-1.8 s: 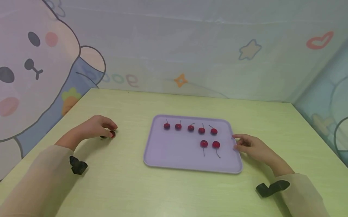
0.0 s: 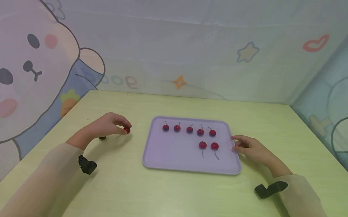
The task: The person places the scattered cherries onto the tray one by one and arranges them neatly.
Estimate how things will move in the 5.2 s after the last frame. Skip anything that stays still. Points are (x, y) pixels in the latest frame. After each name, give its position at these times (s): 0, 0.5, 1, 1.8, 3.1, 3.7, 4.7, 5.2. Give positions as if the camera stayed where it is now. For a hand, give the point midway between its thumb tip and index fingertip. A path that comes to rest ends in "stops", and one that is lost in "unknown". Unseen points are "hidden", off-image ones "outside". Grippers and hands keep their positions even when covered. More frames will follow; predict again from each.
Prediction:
red cherry with stem: (127, 130) (143, 129) (157, 129) (175, 132) (191, 139) (191, 142) stops
left hand: (131, 129) (145, 128) (159, 129) (176, 131) (190, 138) (191, 140) stops

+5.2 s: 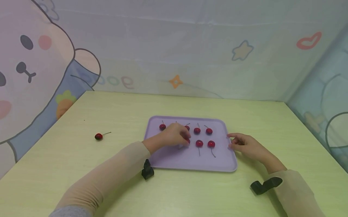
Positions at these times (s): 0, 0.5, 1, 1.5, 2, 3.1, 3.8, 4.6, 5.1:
left hand: (187, 140) (187, 139) (181, 134) (170, 129) (154, 123) (112, 127) (103, 130) (104, 134) (105, 135)

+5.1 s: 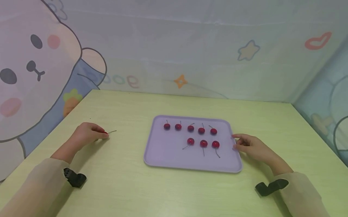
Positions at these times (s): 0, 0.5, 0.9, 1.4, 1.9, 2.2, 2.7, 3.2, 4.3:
red cherry with stem: (104, 134) (104, 134) (106, 132) (119, 123) (134, 122) (142, 123) (158, 126) (170, 132) (177, 138)
left hand: (110, 133) (111, 133) (112, 130) (123, 122) (137, 122) (144, 123) (158, 126) (169, 131) (176, 137)

